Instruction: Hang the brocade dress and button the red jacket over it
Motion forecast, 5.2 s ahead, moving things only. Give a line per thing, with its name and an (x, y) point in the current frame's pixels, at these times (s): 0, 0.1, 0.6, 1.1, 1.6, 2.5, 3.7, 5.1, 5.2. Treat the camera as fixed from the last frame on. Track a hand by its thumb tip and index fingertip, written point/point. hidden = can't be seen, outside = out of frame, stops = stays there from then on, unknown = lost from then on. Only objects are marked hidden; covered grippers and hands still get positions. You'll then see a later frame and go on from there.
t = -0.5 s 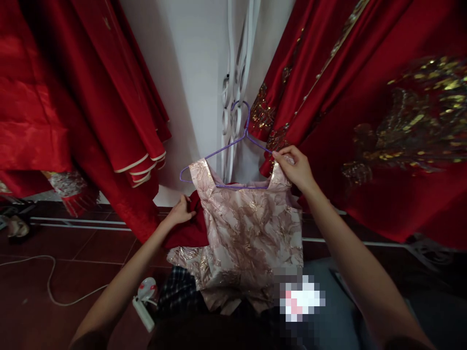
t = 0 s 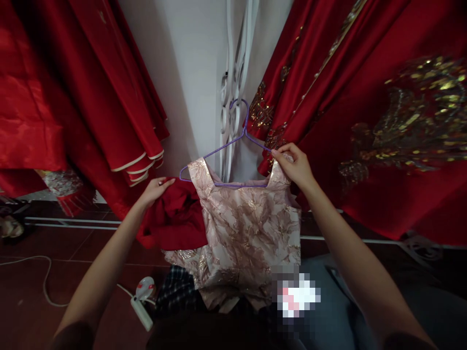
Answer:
pink brocade dress: (247, 239) (248, 239) (253, 242) (253, 244) (239, 254) stops
red jacket with pearl buttons: (177, 217) (175, 216) (189, 213) (188, 204) (189, 204) (187, 201) (232, 167) (231, 175) (231, 174)
purple hanger: (243, 147) (242, 147) (241, 149) (238, 149) (240, 149) (233, 148) (238, 137) stops
right hand: (273, 153)/(276, 155) (274, 152)/(277, 155) (269, 151)/(281, 162) (237, 174)/(241, 176) (267, 155)/(269, 149) (318, 167)/(308, 163) (246, 175)/(246, 172) (238, 187)/(234, 180) (239, 187)/(235, 179)

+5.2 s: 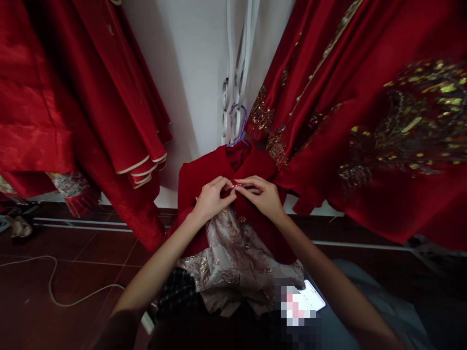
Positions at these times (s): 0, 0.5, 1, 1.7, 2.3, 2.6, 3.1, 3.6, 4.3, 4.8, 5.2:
red jacket with pearl buttons: (232, 177) (232, 177) (232, 177) (232, 182) (231, 204) (230, 208) stops
left hand: (234, 192)/(234, 191) (235, 194)/(236, 195) (235, 206)/(245, 187) (190, 218)/(186, 219) (237, 251)/(236, 244) (208, 208)/(203, 201) (209, 208)/(209, 201) (209, 206)/(211, 200) (211, 207)/(212, 199) (209, 205)/(211, 199) (207, 203)/(210, 201)
right hand: (240, 189)/(237, 182) (240, 193)/(239, 181) (236, 201)/(240, 177) (274, 206)/(275, 209) (225, 218)/(227, 214) (224, 215)/(216, 200) (215, 209)/(212, 204) (215, 205)/(212, 201) stops

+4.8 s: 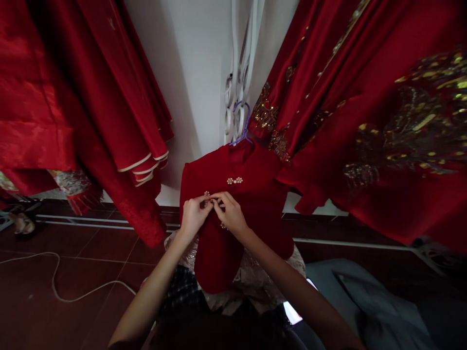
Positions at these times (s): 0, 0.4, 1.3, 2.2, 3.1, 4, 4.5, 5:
left hand: (211, 203)/(213, 198) (209, 202)/(212, 200) (225, 237)/(227, 224) (223, 231)/(221, 232) (223, 233)/(224, 228) (226, 234)/(226, 232) (228, 235)/(222, 227) (225, 235)/(224, 233)
right hand: (216, 203)/(210, 199) (216, 202)/(212, 199) (243, 239)/(240, 227) (224, 231)/(225, 225) (229, 229)/(226, 224) (229, 230)/(227, 227) (244, 218)/(242, 218) (231, 234)/(231, 228)

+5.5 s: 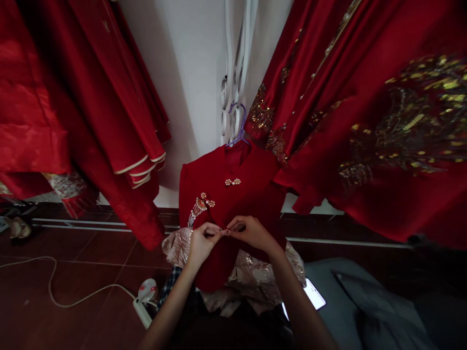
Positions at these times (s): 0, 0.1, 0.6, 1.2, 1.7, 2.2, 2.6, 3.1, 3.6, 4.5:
pink brocade dress: (254, 272) (254, 272) (254, 272) (254, 272) (254, 272) (254, 272) (254, 272) (254, 272) (254, 272) (245, 243)
red jacket with pearl buttons: (232, 207) (232, 207) (233, 207) (233, 207) (237, 207) (239, 208) (240, 208) (223, 215) (185, 218) (178, 218)
purple hanger: (239, 138) (239, 138) (239, 138) (239, 138) (239, 138) (239, 138) (239, 138) (239, 138) (239, 138) (243, 150)
left hand: (225, 232)/(220, 229) (220, 222)/(216, 218) (212, 204)/(212, 200) (211, 203)/(210, 197) (234, 189)/(236, 184) (238, 186)/(237, 184) (240, 186)/(243, 187) (213, 176)/(209, 177) (199, 168)/(194, 164) (201, 170)/(197, 166)
right hand: (229, 234)/(228, 230) (231, 236)/(229, 232) (235, 240)/(232, 236) (234, 239)/(232, 236) (250, 243)/(247, 240) (267, 246)/(263, 243) (264, 208)/(259, 203) (236, 163)/(259, 158) (257, 163)/(272, 160) (269, 169)/(278, 170)

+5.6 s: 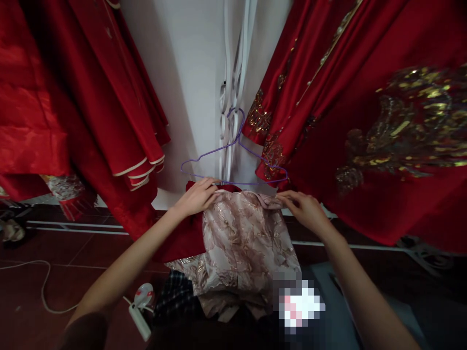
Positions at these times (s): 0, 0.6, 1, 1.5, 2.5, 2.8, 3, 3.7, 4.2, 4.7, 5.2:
pink brocade dress: (244, 249) (247, 247) (248, 245) (253, 245) (247, 243) (247, 246) (247, 244) (248, 245) (250, 247) (246, 247) (246, 243)
red jacket with pearl buttons: (185, 233) (185, 233) (185, 233) (185, 233) (185, 233) (185, 233) (184, 233) (172, 219) (184, 217) (183, 211) (180, 212)
left hand: (219, 196)/(221, 194) (227, 208)/(232, 206) (226, 209)/(230, 210) (231, 201)/(236, 199) (185, 174)/(188, 172) (186, 169)/(189, 169) (196, 207)/(192, 197) (195, 154)/(192, 161) (221, 154)/(215, 158) (210, 154)/(209, 161) (213, 157)/(204, 164)
right hand: (281, 201)/(276, 198) (311, 179)/(308, 176) (315, 176)/(310, 171) (278, 161)/(274, 160) (278, 158)/(281, 163) (275, 162)/(274, 165) (276, 160)/(277, 165) (274, 162)/(276, 167) (268, 161)/(273, 173) (237, 185)/(240, 189) (248, 168)/(249, 164)

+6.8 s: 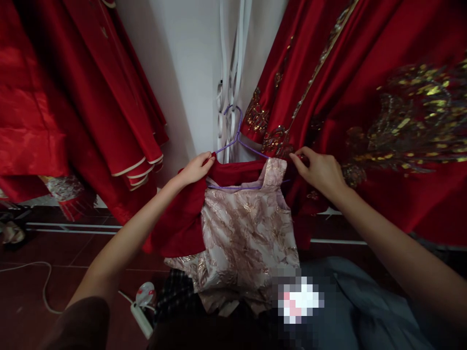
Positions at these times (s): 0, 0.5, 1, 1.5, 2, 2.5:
red jacket with pearl buttons: (184, 214) (183, 214) (186, 214) (186, 214) (238, 181) (234, 186)
purple hanger: (237, 153) (237, 153) (240, 152) (237, 153) (235, 144) (236, 142)
left hand: (216, 159)/(209, 166) (215, 160)/(209, 166) (217, 159)/(210, 167) (216, 159)/(208, 167) (215, 166)/(210, 168) (227, 186)/(227, 182)
right hand: (292, 158)/(297, 157) (292, 170)/(292, 161) (289, 143)/(295, 149) (280, 156)/(285, 164) (229, 174)/(233, 181) (233, 186)/(237, 187)

